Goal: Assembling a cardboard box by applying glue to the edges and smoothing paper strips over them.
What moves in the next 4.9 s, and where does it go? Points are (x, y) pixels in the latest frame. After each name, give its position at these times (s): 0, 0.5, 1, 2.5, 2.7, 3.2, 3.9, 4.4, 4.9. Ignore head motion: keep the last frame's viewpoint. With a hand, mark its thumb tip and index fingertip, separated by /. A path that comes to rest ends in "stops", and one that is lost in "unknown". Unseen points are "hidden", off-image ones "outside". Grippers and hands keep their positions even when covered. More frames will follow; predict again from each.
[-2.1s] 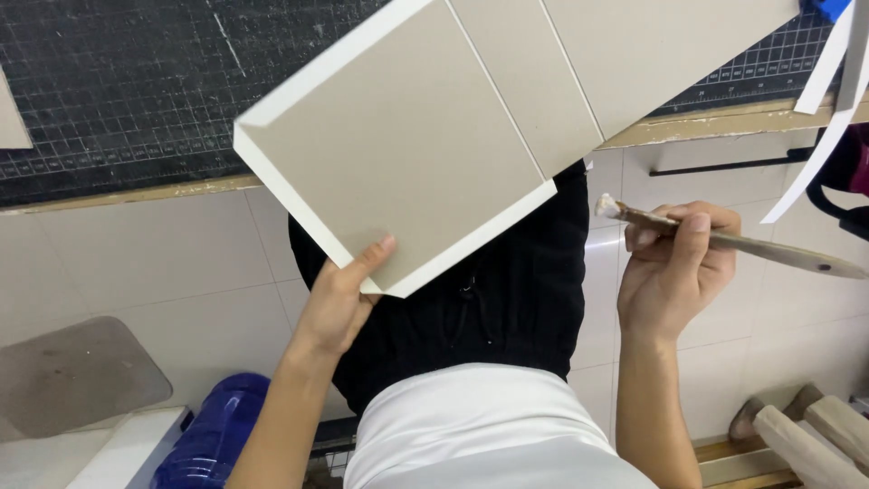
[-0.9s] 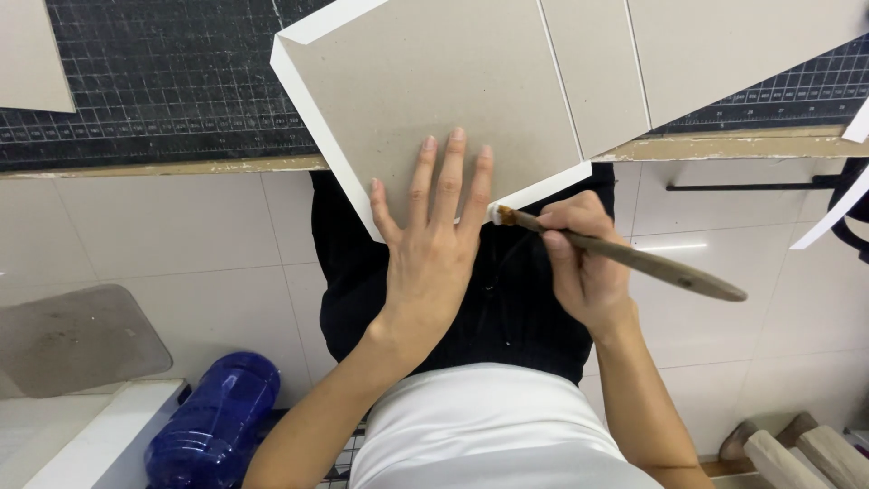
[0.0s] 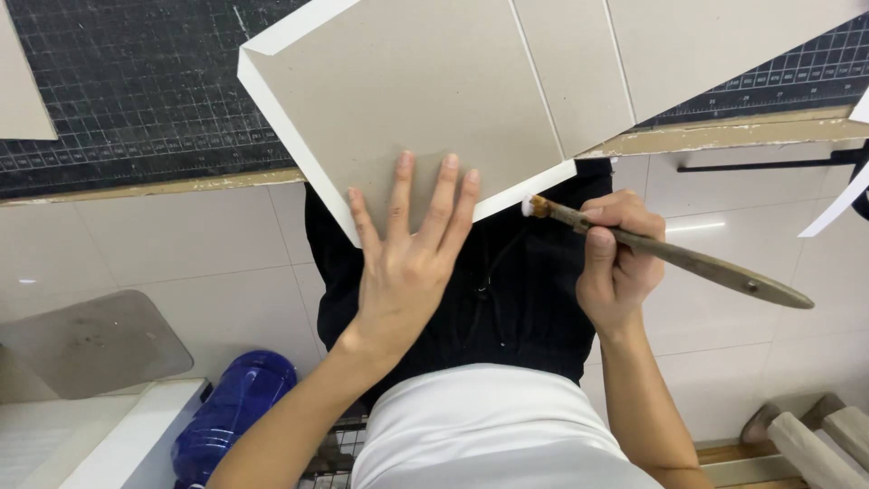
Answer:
grey cardboard cover with white paper edges: (559, 61) (533, 69) (534, 71) (542, 67) (542, 66) (532, 40) (538, 48) outside hidden
wooden-handled glue brush: (665, 253) (602, 260) (650, 246) (678, 240) (692, 235) hidden hidden hidden hidden
left hand: (446, 218)/(474, 175) (459, 190)/(470, 148) (465, 180)/(481, 147) (554, 180)/(512, 131) (558, 182)/(516, 130) (544, 204)/(505, 128) (311, 204)/(349, 187) (158, 216)/(222, 153) (116, 81)/(112, 3)
right hand: (603, 230)/(602, 222) (542, 240)/(543, 229) (588, 221)/(588, 212) (621, 200)/(627, 203) (630, 199)/(630, 209) unknown

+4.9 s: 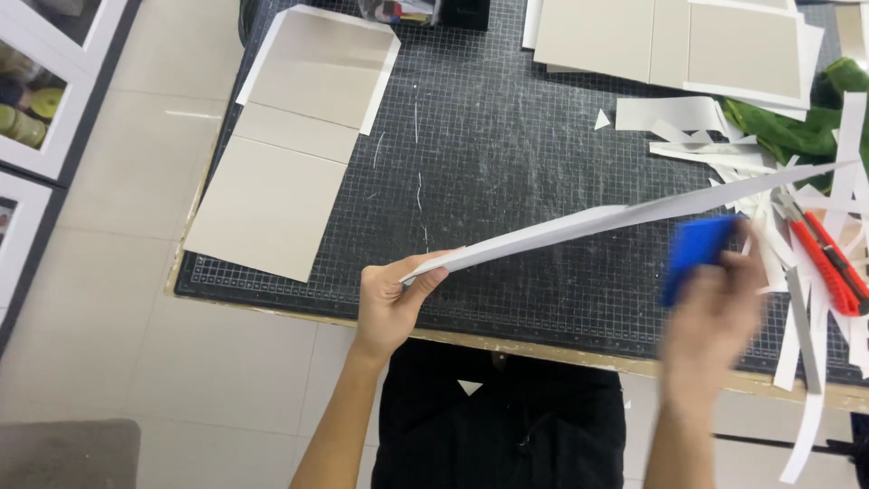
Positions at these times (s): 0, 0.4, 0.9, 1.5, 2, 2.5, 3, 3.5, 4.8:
grey cardboard cover with white paper edges: (625, 217) (616, 221) (625, 223) (624, 231) (632, 222) (627, 226) (621, 223) (610, 223) (602, 231)
blue and black squeegee: (699, 258) (505, 261) (426, 264) (780, 263) hidden hidden hidden (719, 269) hidden
left hand: (441, 273)/(451, 252) (444, 283)/(449, 268) (442, 286)/(432, 308) (446, 290)/(449, 262) (512, 261)/(525, 253) (576, 236)/(599, 230) (573, 226)/(594, 229) (559, 227)/(581, 228) (436, 258)/(441, 258)
right hand: (712, 279)/(738, 235) (512, 287)/(507, 232) (465, 291)/(435, 233) (749, 265)/(799, 237) (642, 216)/(649, 199) (629, 220)/(630, 207) (601, 229)/(602, 222) (582, 215)/(591, 221) (616, 215)/(615, 206)

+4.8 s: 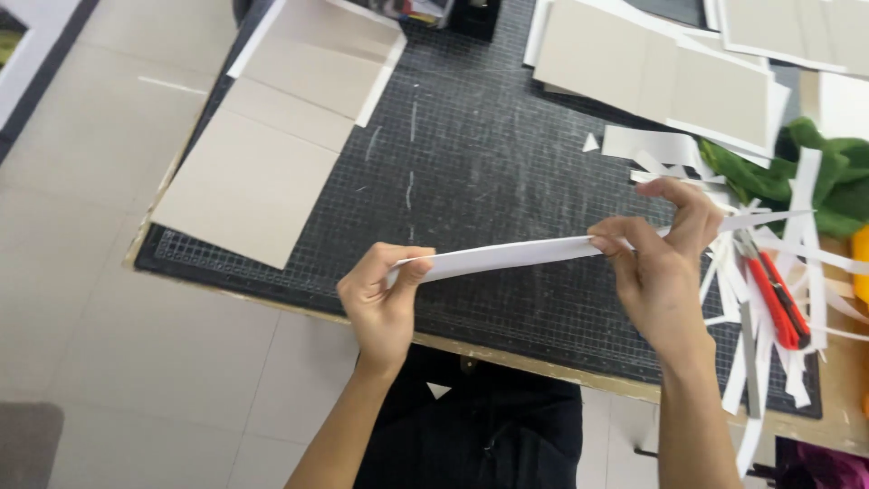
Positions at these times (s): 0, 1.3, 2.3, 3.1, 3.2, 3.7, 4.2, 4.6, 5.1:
grey cardboard cover with white paper edges: (591, 246) (588, 233) (597, 287) (523, 227) (521, 220) (531, 215) stops
blue and black squeegee: hidden (507, 218) (630, 327) (686, 242) (688, 261) (594, 221) (591, 228) (571, 236) (600, 251)
left hand: (427, 256)/(430, 257) (434, 258)/(430, 259) (439, 366)/(446, 358) (614, 349)/(625, 339) (641, 353)/(636, 322) (554, 259)/(536, 212) stops
right hand: (604, 232)/(603, 223) (498, 256)/(498, 213) (682, 305)/(651, 279) (680, 248)/(706, 211) (688, 268)/(701, 235) (589, 253)/(592, 222) (567, 257)/(588, 225) (576, 257)/(580, 234) (600, 285)/(598, 258)

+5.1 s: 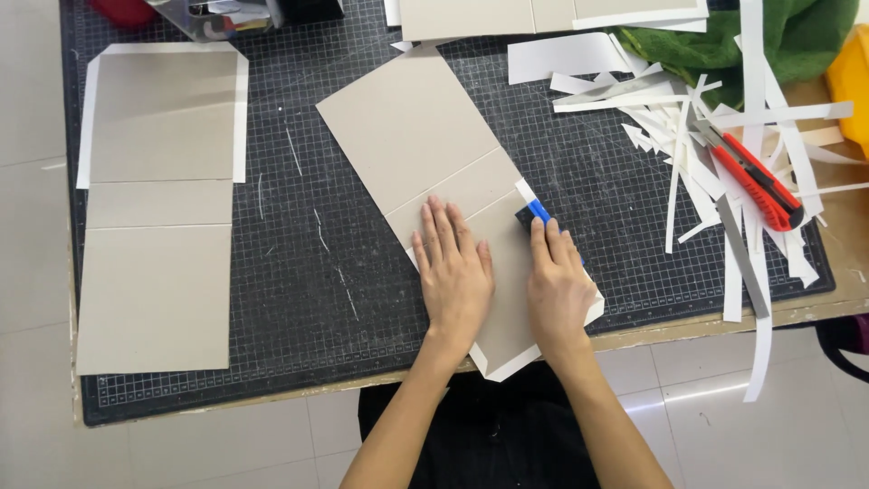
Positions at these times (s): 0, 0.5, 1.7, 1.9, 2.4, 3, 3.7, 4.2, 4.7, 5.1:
blue and black squeegee: (535, 217) (531, 229) (567, 257) (562, 250) (619, 274) (720, 73) (725, 100) (640, 257) (584, 265) (564, 234)
dark green cloth: (754, 38) (754, 38) (754, 38) (754, 38) (754, 38) outside (786, 27) (692, 41) stops
left hand: (485, 246)/(453, 207) (484, 244)/(452, 206) (485, 244)/(453, 206) (486, 243)/(454, 206) (484, 251)/(456, 210) (654, 55)/(664, 36) (710, 68)/(702, 62) (560, 83)/(579, 8) (486, 146)/(461, 109) (485, 146)/(461, 109)
right hand: (549, 252)/(536, 225) (545, 261)/(530, 234) (599, 282)/(577, 262) (593, 267)/(569, 252) (656, 292)/(653, 273) (729, 68)/(746, 56) (722, 95)/(747, 66) (673, 262)/(645, 230) (590, 267)/(579, 246) (573, 240)/(563, 221)

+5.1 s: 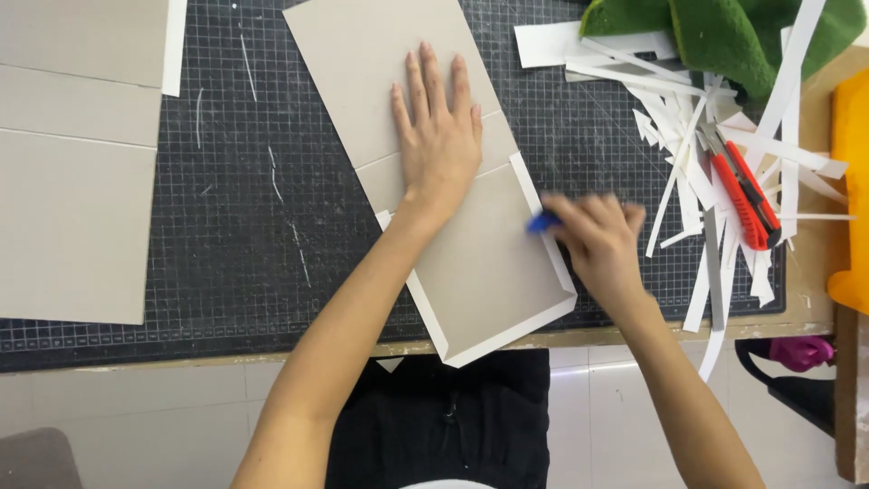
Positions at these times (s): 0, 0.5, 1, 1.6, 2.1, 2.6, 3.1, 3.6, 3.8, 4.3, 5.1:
blue and black squeegee: (546, 221) (523, 149) (529, 97) (541, 158) (557, 98) (566, 201) (643, 269) (641, 268) (644, 270) (566, 276) (565, 206)
left hand: (477, 106)/(457, 55) (479, 105)/(458, 52) (465, 106)/(456, 59) (511, 147)/(507, 98) (505, 134)/(491, 64) (500, 136)/(492, 65) (556, 227)/(568, 190) (565, 303)/(592, 294) (574, 308)/(581, 284) (572, 298)/(562, 292) (527, 204)/(570, 166)
right hand: (553, 229)/(547, 207) (524, 160)/(517, 137) (539, 103)/(537, 71) (549, 174)/(555, 127) (559, 105)/(573, 58) (568, 206)/(579, 159) (648, 269)/(671, 234) (623, 276)/(663, 249) (624, 275)/(673, 241) (551, 332)/(571, 294) (483, 328)/(497, 299)

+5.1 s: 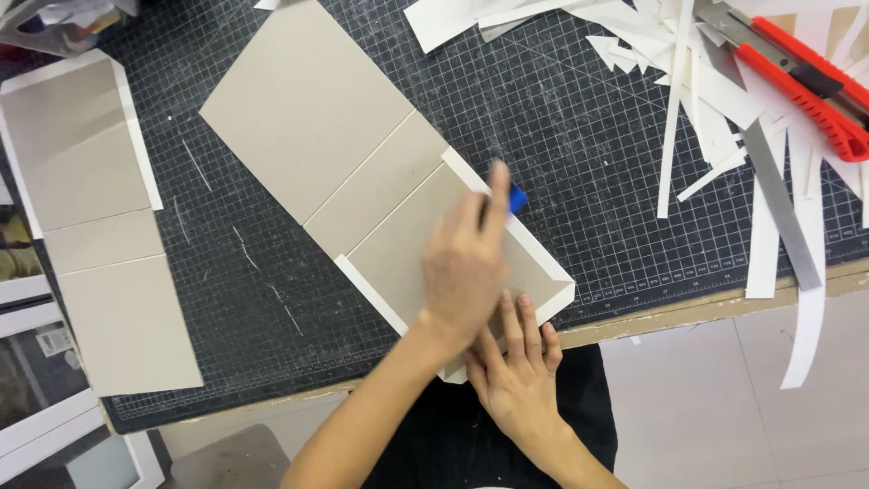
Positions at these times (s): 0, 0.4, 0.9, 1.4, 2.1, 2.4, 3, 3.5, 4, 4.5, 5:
blue and black squeegee: (508, 202) (478, 182) (487, 192) (524, 218) (517, 233) (501, 226) (529, 238) (555, 255) (419, 132) (475, 181) (435, 133)
left hand: (469, 209)/(490, 160) (452, 208)/(467, 147) (447, 211)/(471, 152) (480, 235)/(509, 180) (482, 246)/(510, 200) (480, 250)/(511, 202) (496, 266)/(535, 218) (537, 260)/(567, 235) (407, 138)/(405, 91) (448, 183)/(472, 148) (429, 145)/(414, 92)
right hand: (468, 345)/(474, 313) (468, 347)/(475, 310) (467, 347)/(474, 309) (472, 354)/(478, 321) (474, 360)/(488, 334) (473, 364)/(486, 345) (482, 372)/(485, 345) (478, 372)/(487, 345) (471, 371)/(484, 340) stops

